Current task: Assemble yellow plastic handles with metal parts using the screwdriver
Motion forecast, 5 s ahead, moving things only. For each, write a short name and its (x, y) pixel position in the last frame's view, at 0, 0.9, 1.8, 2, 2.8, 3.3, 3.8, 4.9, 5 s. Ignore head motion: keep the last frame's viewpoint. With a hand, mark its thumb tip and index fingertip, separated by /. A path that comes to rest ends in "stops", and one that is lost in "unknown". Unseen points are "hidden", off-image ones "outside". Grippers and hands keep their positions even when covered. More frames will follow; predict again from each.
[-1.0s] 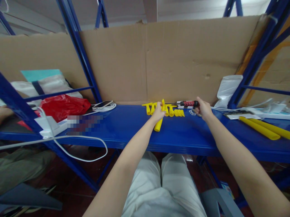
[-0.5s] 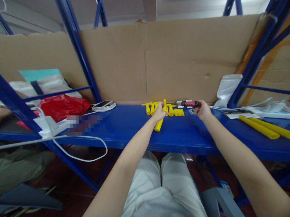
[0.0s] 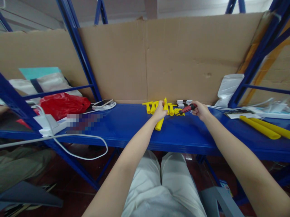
red and black screwdriver: (186, 109) (169, 118) stops
yellow T-shaped plastic handle: (162, 118) (166, 119) (166, 118) (171, 119) (192, 113) (171, 101) (163, 111) stops
thin metal blade: hidden hidden hidden hidden hidden hidden (176, 107) (198, 111) (198, 111)
left hand: (166, 112)/(165, 104) (173, 116)/(175, 107) (172, 111)/(171, 101) (178, 111)/(176, 101) (194, 107)/(198, 106) (170, 103)/(180, 96) (166, 112)/(175, 110) (162, 112)/(173, 108) (162, 112)/(173, 108)
right hand: (190, 101)/(194, 104) (176, 108)/(178, 108) (191, 111)/(193, 112) (191, 108)/(193, 110) (202, 103)/(199, 103) (190, 112)/(189, 111) (178, 111)/(179, 113) (198, 109)/(203, 110) (197, 109)/(203, 110)

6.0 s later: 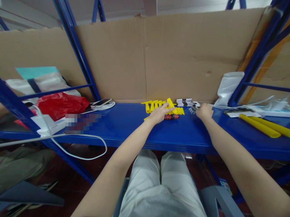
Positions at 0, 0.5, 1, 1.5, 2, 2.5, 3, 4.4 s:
yellow T-shaped plastic handle: (162, 110) (163, 111) (161, 110) (162, 110) (162, 110) (162, 110) (162, 110) (145, 99)
small yellow plastic strip: hidden (177, 111) (184, 107) (182, 110) (181, 111) (180, 111) hidden hidden
left hand: (164, 112)/(174, 109) (165, 113)/(177, 109) (162, 111)/(172, 105) (162, 111)/(173, 106) (162, 111)/(173, 106) (163, 112)/(172, 106) (163, 111)/(173, 104) (146, 104)/(148, 99)
right hand: (196, 107)/(199, 105) (176, 108)/(170, 103) (185, 110)/(185, 105) (182, 110)/(183, 112) (180, 112)/(180, 110) (179, 112)/(180, 110) (177, 108)/(177, 100) (176, 107)/(174, 103)

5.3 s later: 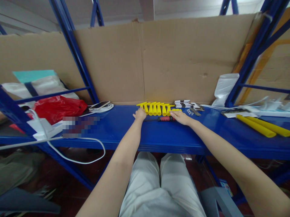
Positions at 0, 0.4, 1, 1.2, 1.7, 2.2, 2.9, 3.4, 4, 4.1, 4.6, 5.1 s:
yellow T-shaped plastic handle: (256, 125) (256, 125) (256, 125) (256, 125) (256, 125) (259, 127) (245, 126) (235, 124) (213, 113) (203, 111) (181, 112) (179, 111)
black and white packaging card: (237, 114) (237, 114) (237, 114) (237, 114) (237, 114) (240, 113) (232, 113) (222, 112) (205, 98) (199, 97) (179, 101) (178, 101)
left hand: (143, 110)/(144, 109) (144, 112)/(141, 108) (144, 110)/(144, 106) (151, 109)/(154, 104) (154, 110)/(157, 107) (155, 110)/(159, 107) (155, 111)/(159, 108) (155, 111)/(159, 108) (159, 111)/(162, 107) (162, 112)/(166, 106) (170, 117)/(174, 105) (172, 117)/(174, 106)
right hand: (169, 112)/(168, 112) (169, 113)/(167, 112) (170, 112)/(168, 112) (177, 107)/(175, 108) (220, 113)/(231, 112) (219, 115)/(236, 114) (221, 115)/(236, 113) (210, 112)/(224, 109) (195, 103)/(206, 100) (189, 103)/(199, 99) (174, 109)/(179, 103) (172, 109)/(178, 102)

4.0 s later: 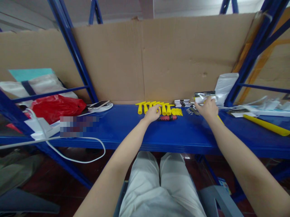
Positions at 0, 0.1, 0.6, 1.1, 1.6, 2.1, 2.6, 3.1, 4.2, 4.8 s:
yellow T-shaped plastic handle: (213, 113) (203, 110) (181, 111) (179, 111) (176, 111) (168, 108) (168, 107) (170, 108) (166, 110) (164, 108)
black and white packaging card: (205, 98) (199, 97) (179, 100) (178, 101) (174, 101) (161, 98) (159, 98) (168, 102) stops
left hand: (158, 110)/(162, 106) (161, 112)/(165, 105) (169, 117)/(174, 105) (171, 116)/(174, 105) (171, 114)/(176, 105) (160, 105)/(161, 101) (157, 103)/(157, 102) (162, 105)/(165, 103) (157, 97)/(164, 103) (155, 95)/(164, 101)
right hand: (194, 103)/(205, 99) (189, 102)/(198, 98) (173, 108)/(179, 102) (172, 108)/(178, 102) (169, 110)/(174, 103) (170, 113)/(170, 107) (171, 111)/(170, 107) (170, 110)/(169, 105) (171, 107)/(174, 110) (174, 105)/(177, 108)

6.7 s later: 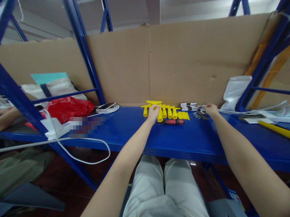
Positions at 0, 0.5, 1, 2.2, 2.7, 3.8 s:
red and black screwdriver: (171, 122) (171, 122) (171, 122) (172, 119) (189, 103) (188, 104)
yellow T-shaped plastic handle: (159, 112) (159, 113) (159, 112) (157, 118) stops
left hand: (159, 106)/(158, 109) (160, 106)/(158, 109) (164, 108)/(158, 101) (160, 113)/(163, 109) (161, 112)/(161, 111) (163, 113)/(162, 112)
right hand: (204, 107)/(203, 107) (201, 109)/(200, 107) (202, 110)/(202, 109) (177, 120)/(179, 120) (198, 93)/(200, 100) (199, 94)/(199, 100)

